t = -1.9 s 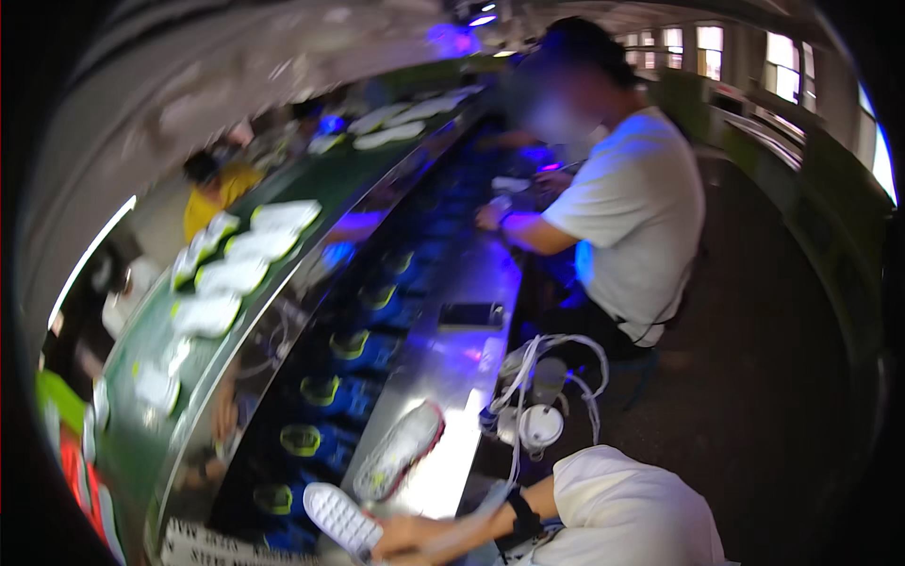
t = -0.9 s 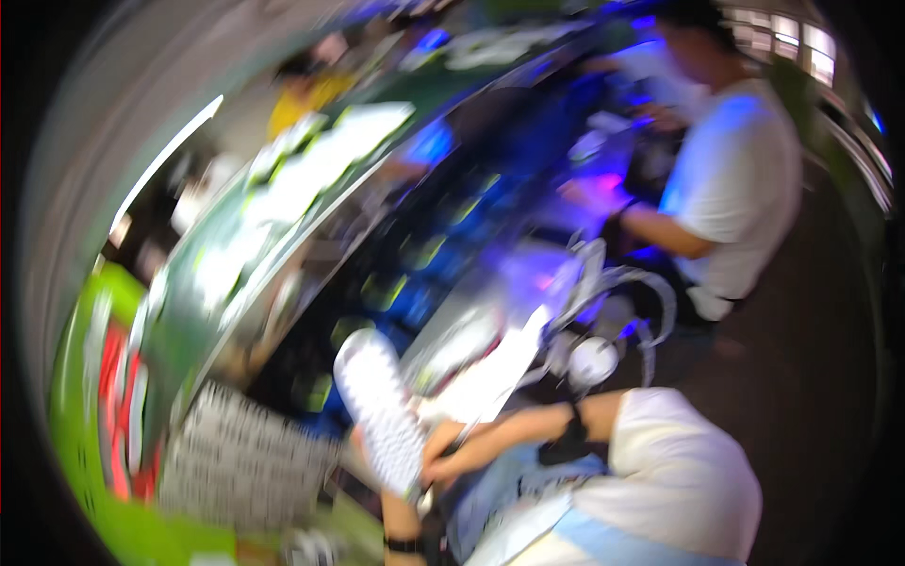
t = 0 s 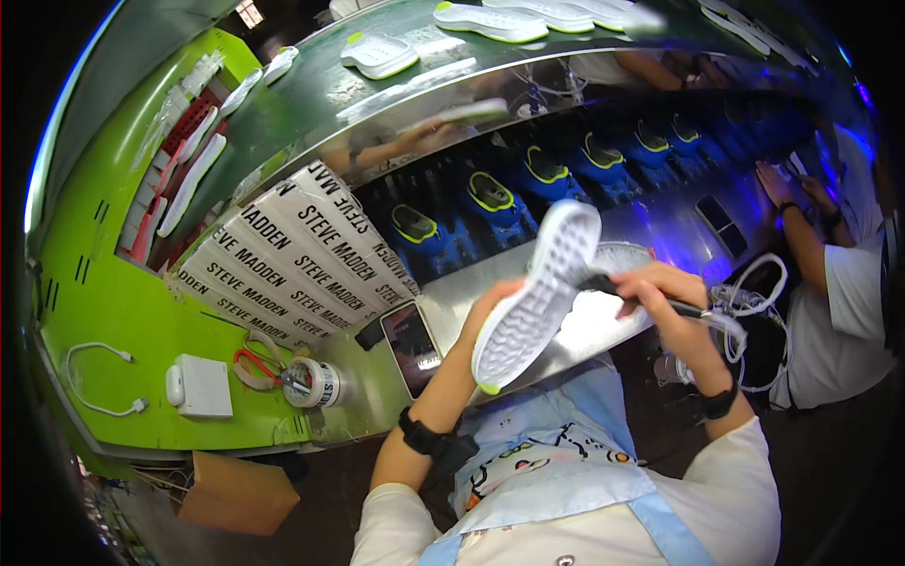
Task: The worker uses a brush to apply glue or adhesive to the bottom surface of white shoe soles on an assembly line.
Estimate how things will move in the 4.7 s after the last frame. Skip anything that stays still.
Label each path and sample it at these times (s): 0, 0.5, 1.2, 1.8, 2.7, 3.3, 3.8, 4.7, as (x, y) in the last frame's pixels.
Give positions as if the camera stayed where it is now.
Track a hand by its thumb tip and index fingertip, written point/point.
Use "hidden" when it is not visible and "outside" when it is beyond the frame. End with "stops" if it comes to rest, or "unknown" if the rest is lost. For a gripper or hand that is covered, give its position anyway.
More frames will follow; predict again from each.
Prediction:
black glue brush with feed tube: (643, 296) (621, 337) (600, 321) (647, 363) (597, 384) (564, 397) (524, 362) (551, 388)
white sole with lime toe: (537, 297) (455, 207) (195, 176) stops
white sole with lime toe: (379, 55) (379, 55) (336, 74) (598, 291) (513, 316) (522, 379) (493, 322) (535, 309)
left hand: (523, 280)/(560, 287) (402, 207)/(483, 192) (342, 69)/(348, 66) (618, 92)/(633, 87) (669, 193)/(681, 202) (526, 338)/(541, 356) (462, 336)/(508, 307) (506, 304)/(550, 308)
right hand: (635, 300)/(623, 307) (631, 308)/(615, 342) (592, 326)/(579, 302) (624, 389)/(614, 367) (539, 405)/(524, 392) (567, 399)/(547, 402) (512, 369)/(500, 350) (542, 395)/(534, 394)

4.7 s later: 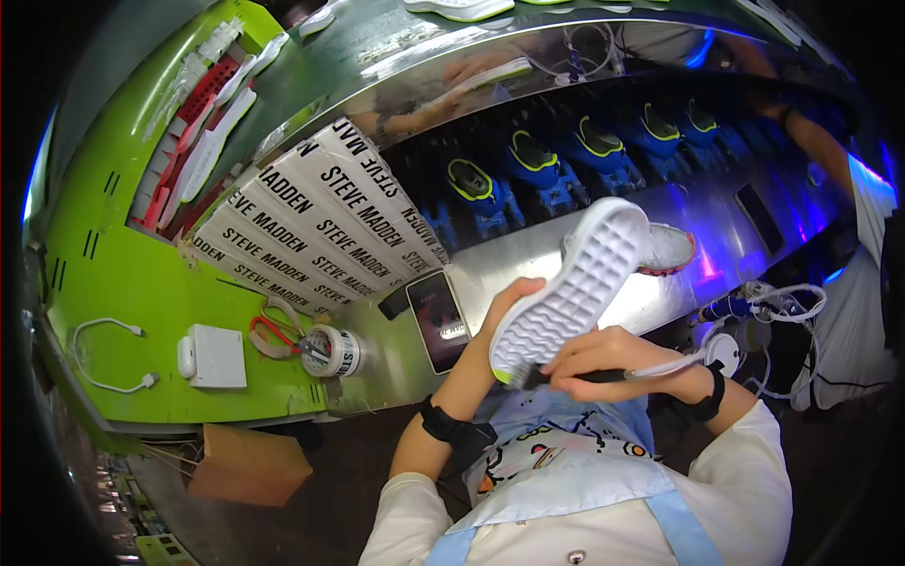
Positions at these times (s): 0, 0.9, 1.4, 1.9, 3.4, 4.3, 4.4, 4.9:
black glue brush with feed tube: (580, 376) (664, 322) (689, 292) (686, 305) (593, 400) (580, 374) (566, 386) (607, 378)
white sole with lime toe: (568, 291) (472, 186) (227, 128) stops
white sole with lime toe: (460, 7) (460, 7) (438, 13) (414, 3) (571, 361) (533, 295) (535, 292) (587, 307)
left hand: (537, 284)/(582, 291) (440, 171)/(494, 165) (411, 15)/(385, 30) (384, 12)/(383, 9) (583, 334)/(586, 351) (509, 283)/(557, 261) (508, 279)/(552, 258) (573, 285)/(607, 294)
right hand: (571, 383)/(562, 382) (697, 316)/(667, 327) (687, 311)/(694, 288) (687, 325)/(691, 300) (596, 397)/(581, 396) (554, 390)/(544, 379) (555, 397)/(548, 396) (590, 390)/(580, 391)

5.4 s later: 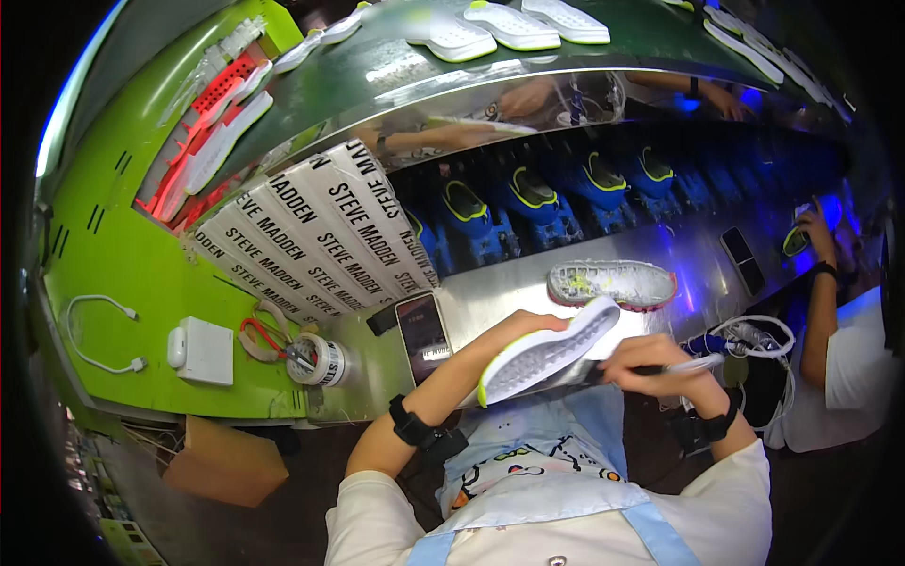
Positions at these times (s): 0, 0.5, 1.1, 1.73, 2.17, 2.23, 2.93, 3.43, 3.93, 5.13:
black glue brush with feed tube: (629, 371) (653, 312) (635, 333) (540, 370) (537, 393) (538, 408) (562, 325) (541, 376) (566, 394) (653, 307)
white sole with lime toe: (552, 351) (256, 126) stops
white sole with lime toe: (450, 35) (450, 35) (395, 182) (512, 338) (511, 319) (523, 338) (520, 338) (510, 309) (570, 327) (256, 130)
white sole with lime toe: (512, 25) (512, 25) (512, 25) (512, 25) (512, 25) (512, 25) (512, 25) (512, 25) (512, 25) (423, 47)
left hand: (564, 325)/(578, 336) (368, 79)/(391, 69) (346, 196)/(375, 173) (473, 349)/(514, 345) (473, 321)/(511, 322) (485, 317)/(517, 323) (487, 343)/(532, 320) (477, 311)/(532, 292) (547, 308)/(578, 321) (411, 60)/(399, 60)
right hand: (619, 375)/(613, 377) (662, 304)/(649, 307) (620, 345)/(612, 324) (534, 380)/(524, 363) (534, 418)/(514, 409) (538, 421)/(518, 413) (548, 348)/(544, 331) (532, 390)/(521, 382) (554, 402)/(548, 402) (646, 319)/(647, 294)

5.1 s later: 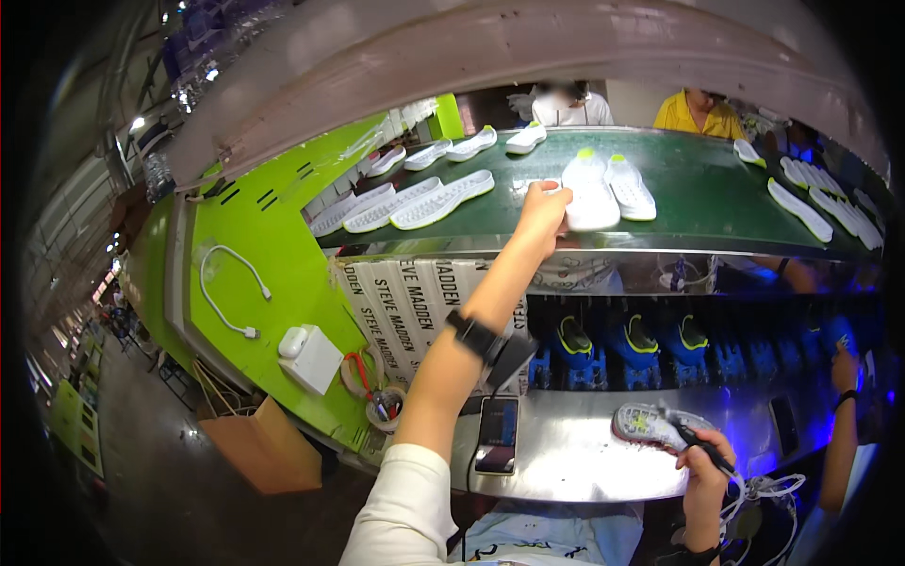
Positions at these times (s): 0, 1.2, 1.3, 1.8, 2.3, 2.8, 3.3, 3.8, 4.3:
black glue brush with feed tube: (700, 446) (583, 499) (585, 508) (625, 474) (570, 505) (622, 488) (636, 493) (677, 475) (615, 495)
white sole with lime toe: (588, 191) (617, 441) (610, 473) (590, 445) (585, 426) (612, 417) (644, 446) (623, 460) (637, 401)
left hand: (579, 201)/(567, 194) (595, 427)/(612, 440) (606, 444)/(612, 460) (567, 429)/(613, 427) (567, 416)/(609, 413) (594, 401)/(634, 415) (643, 432)/(654, 447) (639, 444)/(636, 457) (606, 393)/(652, 402)
right hand: (692, 454)/(699, 434) (580, 506)/(571, 493) (583, 512)/(573, 503) (615, 478)/(613, 463) (570, 505)/(565, 493) (600, 490)/(592, 496) (619, 493)/(616, 495) (666, 476)/(660, 483) (610, 487)/(610, 484)

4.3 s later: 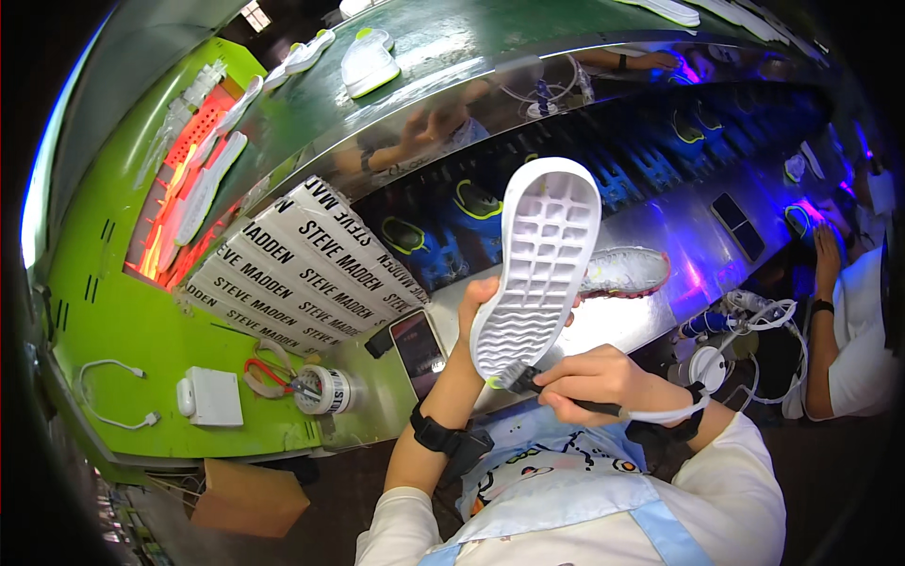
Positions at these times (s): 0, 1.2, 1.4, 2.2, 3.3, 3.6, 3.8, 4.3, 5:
black glue brush with feed tube: (566, 396) (638, 296) (642, 296) (568, 360) (593, 343) (539, 353) (545, 340) (552, 382) (574, 395)
white sole with lime toe: (536, 273) (218, 167) stops
white sole with lime toe: (369, 62) (348, 75) (359, 67) (542, 323) (535, 330) (521, 335) (513, 324) (517, 307) (571, 346)
left hand: (490, 281)/(559, 260) (335, 87)/(315, 101) (330, 90)/(324, 86) (498, 338)/(541, 324) (504, 320)/(546, 321) (491, 336)/(531, 313) (487, 324)/(524, 296) (489, 309)/(537, 286) (566, 327)/(592, 328)
right hand: (554, 389)/(552, 385) (665, 275)/(635, 291) (630, 300)/(620, 283) (567, 364)/(563, 344) (587, 371)/(572, 357) (545, 351)/(537, 338) (540, 362)/(532, 348) (538, 394)/(531, 390) (567, 403)/(565, 402)

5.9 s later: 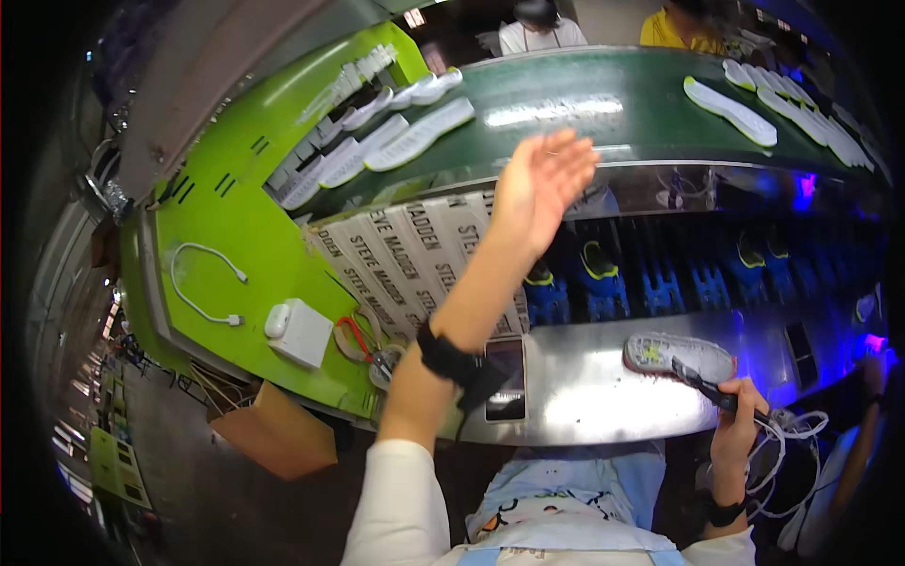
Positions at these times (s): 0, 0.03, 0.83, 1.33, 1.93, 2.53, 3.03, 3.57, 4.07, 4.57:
black glue brush with feed tube: (714, 393) (716, 394) (721, 389) (698, 393) (602, 439) (594, 449) (640, 421) (584, 452) (604, 449) (631, 449)
white sole with lime toe: (730, 110) (730, 110) (651, 148) (593, 178) (593, 405) (615, 394) (605, 404) (584, 390) (595, 379) (628, 423)
left hand: (534, 138)/(562, 135) (550, 121)/(578, 124) (648, 118)/(651, 118) (621, 119)/(626, 121) (562, 395)/(593, 389) (590, 368)/(620, 387) (573, 382)/(609, 378) (569, 368)/(610, 358) (581, 354)/(624, 357) (624, 387)/(649, 394)
right hand: (751, 384)/(726, 392) (750, 384)/(726, 391) (744, 389)/(722, 382) (691, 400)/(691, 381) (599, 442)/(596, 425) (588, 459)/(575, 446) (630, 435)/(627, 413) (590, 444)/(583, 428) (595, 450)/(588, 450) (615, 451)/(610, 449)

